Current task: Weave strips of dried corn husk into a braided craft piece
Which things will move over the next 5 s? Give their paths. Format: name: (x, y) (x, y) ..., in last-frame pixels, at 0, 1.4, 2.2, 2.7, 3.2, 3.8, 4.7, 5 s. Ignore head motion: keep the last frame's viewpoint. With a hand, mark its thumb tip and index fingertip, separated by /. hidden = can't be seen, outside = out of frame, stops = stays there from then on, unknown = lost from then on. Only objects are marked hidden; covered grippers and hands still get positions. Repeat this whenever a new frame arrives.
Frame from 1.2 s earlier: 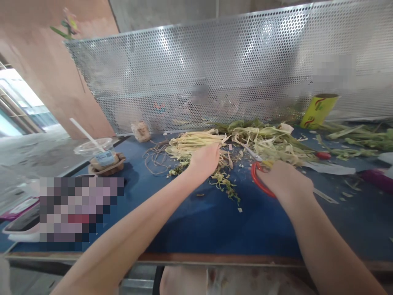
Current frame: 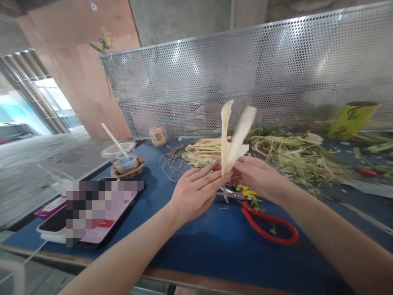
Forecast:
knotted piece of pale corn husk strips: (227, 160) (232, 186) (230, 186) (225, 180) (221, 175) (223, 177) (230, 187) (227, 188)
left hand: (214, 186)/(230, 178) (243, 213)/(229, 188) (234, 210)/(239, 189) (225, 180)/(227, 191) (218, 172)/(221, 174) (223, 184)/(224, 175) (232, 195)/(239, 196) (229, 193)/(238, 198)
right hand: (229, 163)/(218, 165) (229, 171)/(234, 169) (235, 194)/(231, 163) (228, 193)/(228, 168) (238, 169)/(237, 167) (240, 178)/(240, 168) (227, 185)/(229, 184) (232, 178)/(233, 183)

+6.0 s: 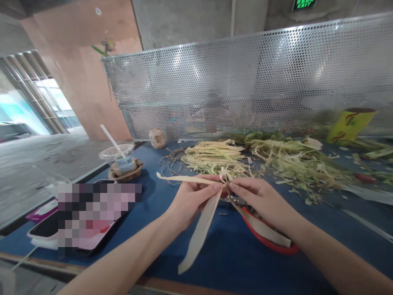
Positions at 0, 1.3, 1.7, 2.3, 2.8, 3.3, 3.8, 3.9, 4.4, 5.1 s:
knotted piece of pale corn husk strips: (223, 184) (221, 187) (226, 196) (214, 176) (211, 174) (224, 181) (216, 180) (216, 180) (217, 179) (211, 178)
left hand: (222, 184)/(221, 180) (218, 178)/(221, 203) (221, 185)/(223, 204) (208, 175)/(216, 177) (209, 174)/(211, 167) (224, 184)/(227, 183) (213, 174)/(212, 188) (213, 173)/(214, 191) (215, 174)/(219, 184) (216, 181)/(216, 184)
right hand: (229, 186)/(222, 197) (235, 196)/(226, 208) (238, 207)/(228, 221) (239, 210)/(224, 201) (233, 189)/(229, 193) (230, 184)/(228, 184) (226, 189)/(219, 189) (225, 187)/(220, 190) (225, 182)/(220, 186) (227, 182)/(221, 177)

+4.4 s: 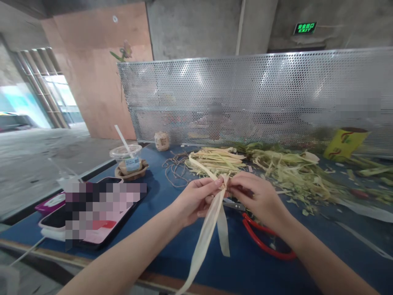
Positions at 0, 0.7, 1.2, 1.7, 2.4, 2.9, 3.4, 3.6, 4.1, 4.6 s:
knotted piece of pale corn husk strips: (223, 184) (218, 182) (209, 181) (213, 178) (226, 189) (220, 182) (213, 181) (215, 184) (217, 186) (220, 194)
left hand: (223, 178)/(225, 188) (224, 185)/(223, 188) (211, 173)/(215, 176) (210, 170)/(214, 173) (221, 184)/(223, 188) (219, 180)/(219, 182) (213, 179)/(213, 182) (216, 182)/(210, 200) (216, 176)/(215, 180) (219, 179)/(218, 184)
right hand: (231, 187)/(226, 190) (232, 187)/(226, 182) (220, 203)/(221, 198) (232, 197)/(228, 180) (241, 191)/(235, 190) (242, 189)/(237, 186) (252, 183)/(238, 181) (229, 202)/(220, 198) (233, 189)/(227, 190) (232, 194)/(225, 193)

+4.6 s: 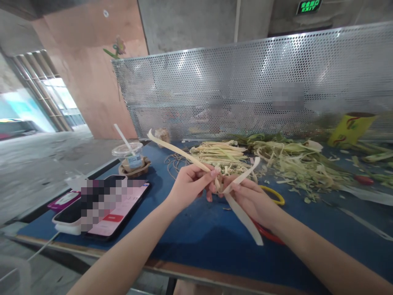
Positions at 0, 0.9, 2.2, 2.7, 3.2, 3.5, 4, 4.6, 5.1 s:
knotted piece of pale corn husk strips: (220, 185) (226, 183) (227, 185) (224, 186) (226, 192) (228, 196) (229, 196) (227, 203) (226, 203)
left hand: (218, 171)/(217, 175) (226, 183)/(224, 180) (228, 188)/(220, 186) (225, 186)/(217, 184) (233, 200)/(229, 198) (234, 204)/(234, 203) (234, 193)/(229, 202) (232, 202)/(229, 207) (239, 209)/(230, 210)
right hand: (231, 185)/(225, 184) (234, 183)/(230, 184) (235, 180)/(235, 180) (239, 197)/(226, 186) (231, 193)/(234, 194) (230, 196)/(236, 192) (241, 188)/(234, 187) (226, 195)/(226, 198) (221, 195)/(218, 184)

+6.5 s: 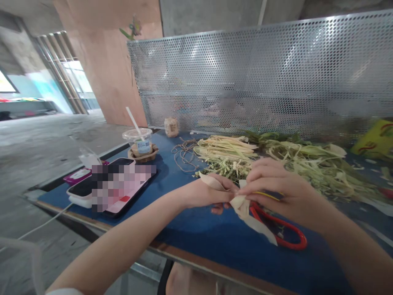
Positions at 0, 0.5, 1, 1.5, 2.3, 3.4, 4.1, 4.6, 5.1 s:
knotted piece of pale corn husk strips: (239, 202) (240, 204) (237, 204) (233, 199) (233, 194) (242, 182) (240, 182) (241, 178) (237, 180)
left hand: (244, 198)/(244, 205) (244, 199)/(241, 206) (245, 198)/(241, 204) (239, 189)/(238, 195) (239, 183)/(239, 192) (239, 187)/(246, 169) (242, 189)/(243, 171) (239, 179)/(241, 167) (237, 185)/(241, 167)
right hand: (249, 194)/(239, 198) (255, 196)/(246, 201) (246, 207)/(243, 212) (239, 198)/(242, 204) (242, 191)/(243, 199) (250, 183)/(251, 189) (246, 182)/(244, 187) (249, 179)/(246, 181) (246, 183)/(248, 178)

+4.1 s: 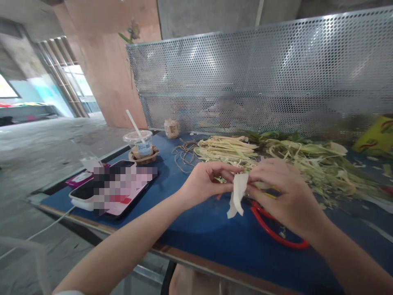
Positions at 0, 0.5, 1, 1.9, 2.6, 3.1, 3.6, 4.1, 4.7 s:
knotted piece of pale corn husk strips: (240, 182) (241, 178) (237, 180) (243, 174) (242, 172) (246, 171) (243, 175) (244, 174) (246, 180)
left hand: (241, 189)/(243, 172) (239, 180)/(241, 168) (237, 185)/(241, 167) (237, 177)/(232, 155) (217, 163)/(218, 160) (230, 176)/(228, 157) (232, 174)/(232, 166) (228, 171)/(228, 170) (231, 172)/(226, 174)
right hand: (245, 182)/(244, 187) (248, 179)/(246, 181) (246, 184)/(248, 178) (248, 181)/(242, 168) (253, 175)/(250, 172) (254, 171)/(252, 170) (243, 178)/(239, 176) (245, 176)/(240, 174) (246, 179)/(237, 175)

